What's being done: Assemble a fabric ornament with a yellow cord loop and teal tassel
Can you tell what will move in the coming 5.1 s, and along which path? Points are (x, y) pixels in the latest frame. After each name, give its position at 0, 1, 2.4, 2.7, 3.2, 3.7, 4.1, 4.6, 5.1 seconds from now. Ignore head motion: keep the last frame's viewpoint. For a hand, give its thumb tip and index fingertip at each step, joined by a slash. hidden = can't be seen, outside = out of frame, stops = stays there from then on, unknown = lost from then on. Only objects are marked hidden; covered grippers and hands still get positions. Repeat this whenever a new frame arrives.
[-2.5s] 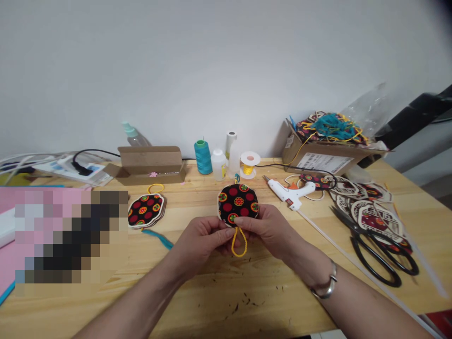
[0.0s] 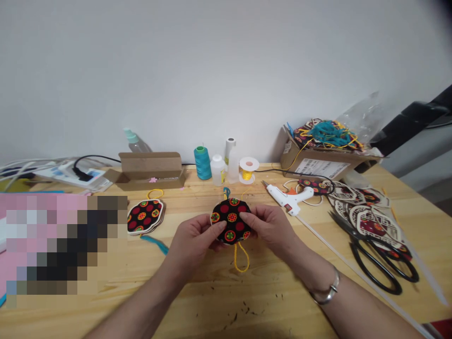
black patterned fabric ornament with yellow loop and teal tassel: (232, 220) (233, 224) (234, 240) (235, 240) (240, 227) (238, 256) (239, 218) (225, 212) (224, 223)
left hand: (228, 222)/(228, 226) (236, 233)/(235, 231) (239, 246)/(239, 231) (234, 229)/(234, 235) (235, 232)/(236, 233) (234, 238)/(233, 248) (199, 199)/(220, 210) (216, 214)/(222, 213) (216, 218)/(221, 217)
right hand: (240, 212)/(244, 225) (238, 214)/(237, 223) (236, 219)/(241, 229) (237, 219)/(242, 228) (243, 208)/(244, 218) (237, 229)/(231, 223) (251, 203)/(248, 209) (237, 222)/(236, 230) (249, 261)/(261, 276)

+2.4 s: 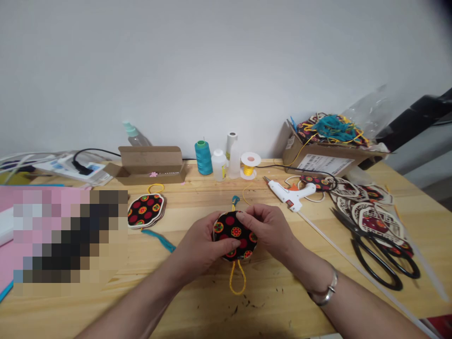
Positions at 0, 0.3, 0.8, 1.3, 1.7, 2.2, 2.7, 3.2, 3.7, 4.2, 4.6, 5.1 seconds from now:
black patterned fabric ornament with yellow loop and teal tassel: (235, 234) (236, 235) (241, 222) (239, 250) (240, 213) (226, 207) (225, 218) (239, 243) (238, 242) (236, 248) (234, 251) (236, 243)
left hand: (240, 241)/(240, 226) (235, 224)/(235, 230) (235, 227)/(237, 228) (235, 233)/(234, 243) (200, 193)/(221, 205) (217, 208)/(223, 208) (217, 213)/(222, 212) (234, 232)/(236, 236) (233, 223)/(239, 226) (237, 225)/(234, 234) (234, 225)/(231, 241) (231, 220)/(233, 232)
right hand: (237, 214)/(242, 224) (238, 214)/(243, 223) (244, 203)/(245, 213) (238, 224)/(232, 218) (252, 198)/(249, 204) (239, 217)/(237, 225) (250, 256)/(262, 271) (238, 219)/(235, 214) (237, 217)/(236, 218) (234, 227)/(236, 230) (234, 231)/(238, 235) (236, 220)/(237, 226)

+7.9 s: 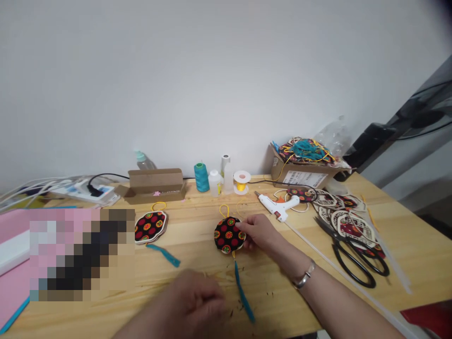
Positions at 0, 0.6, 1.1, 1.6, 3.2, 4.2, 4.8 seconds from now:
thin scalloped wooden frame: hidden hidden hidden hidden hidden (270, 233) (232, 234)
left hand: (222, 302)/(226, 314) (230, 259)/(220, 220) (230, 263)/(220, 221) (234, 269)/(218, 226) (225, 251)/(219, 221) (209, 234)/(215, 224) (217, 234)/(218, 227)
right hand: (235, 225)/(239, 234) (243, 237)/(243, 225) (252, 219)/(246, 215) (250, 221)/(246, 216) (368, 220)/(371, 221) (290, 223)/(285, 218) (242, 226)/(239, 219)

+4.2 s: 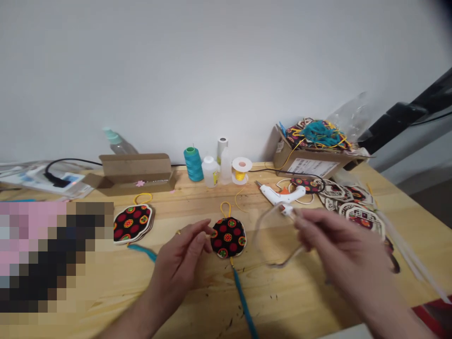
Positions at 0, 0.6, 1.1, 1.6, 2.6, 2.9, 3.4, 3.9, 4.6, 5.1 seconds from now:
thin scalloped wooden frame: (279, 235) (231, 232) (228, 231) (229, 234) (229, 236) (230, 236) (230, 236) (230, 236) (226, 228) (220, 225)
left hand: (203, 235)/(210, 222) (213, 233)/(214, 224) (219, 237)/(217, 217) (220, 249)/(219, 217) (221, 253)/(221, 221) (221, 253)/(221, 222) (226, 258)/(222, 220) (225, 257)/(220, 221) (220, 246)/(211, 215) (215, 243)/(204, 212)
right hand: (306, 225)/(298, 218) (243, 222)/(239, 213) (242, 230)/(236, 212) (244, 233)/(235, 214) (245, 235)/(237, 220) (244, 239)/(241, 216) (244, 250)/(236, 225) (243, 250)/(239, 229) (256, 209)/(251, 206) (304, 201)/(285, 190)

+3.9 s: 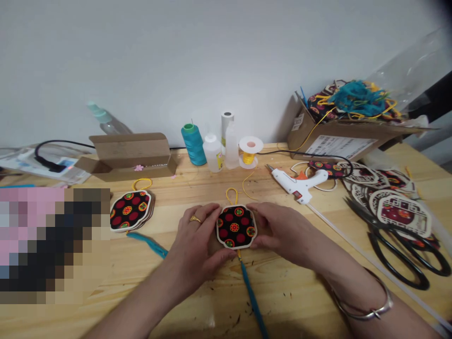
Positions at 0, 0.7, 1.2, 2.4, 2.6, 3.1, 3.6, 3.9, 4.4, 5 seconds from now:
thin scalloped wooden frame: (236, 226) (230, 218) (224, 215) (223, 214) (223, 214) (226, 214) (228, 221) (224, 215) (229, 218) (230, 220)
white hot glue gun: (296, 186) (296, 186) (296, 186) (397, 112) (379, 131) (363, 137) (283, 189) (277, 200) (271, 205) (269, 205)
left hand: (230, 248)/(224, 210) (224, 238)/(213, 203) (218, 235)/(205, 200) unknown
right hand: (251, 242)/(246, 219) (267, 197)/(260, 193) (326, 188)/(302, 174) (373, 143)/(354, 132) (361, 155)/(338, 135) (351, 152)/(333, 154) (275, 198)/(269, 193) (270, 210)/(285, 215) (262, 215)/(280, 219) (261, 214)/(278, 219)

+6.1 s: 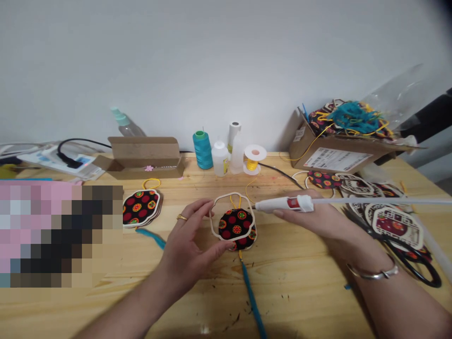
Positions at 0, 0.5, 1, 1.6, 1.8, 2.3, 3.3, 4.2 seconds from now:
white hot glue gun: (285, 204) (290, 210) (289, 208) (293, 212) (294, 218) (292, 218) (281, 234) (283, 231)
left hand: (230, 238)/(217, 203) (224, 231)/(212, 200) stops
right hand: (278, 213)/(287, 219) (284, 222)/(295, 227) (282, 220)/(296, 226) (287, 226)/(300, 230) (289, 232)/(302, 234) (286, 233)/(301, 234) (276, 249)/(292, 247) (278, 246)/(294, 244)

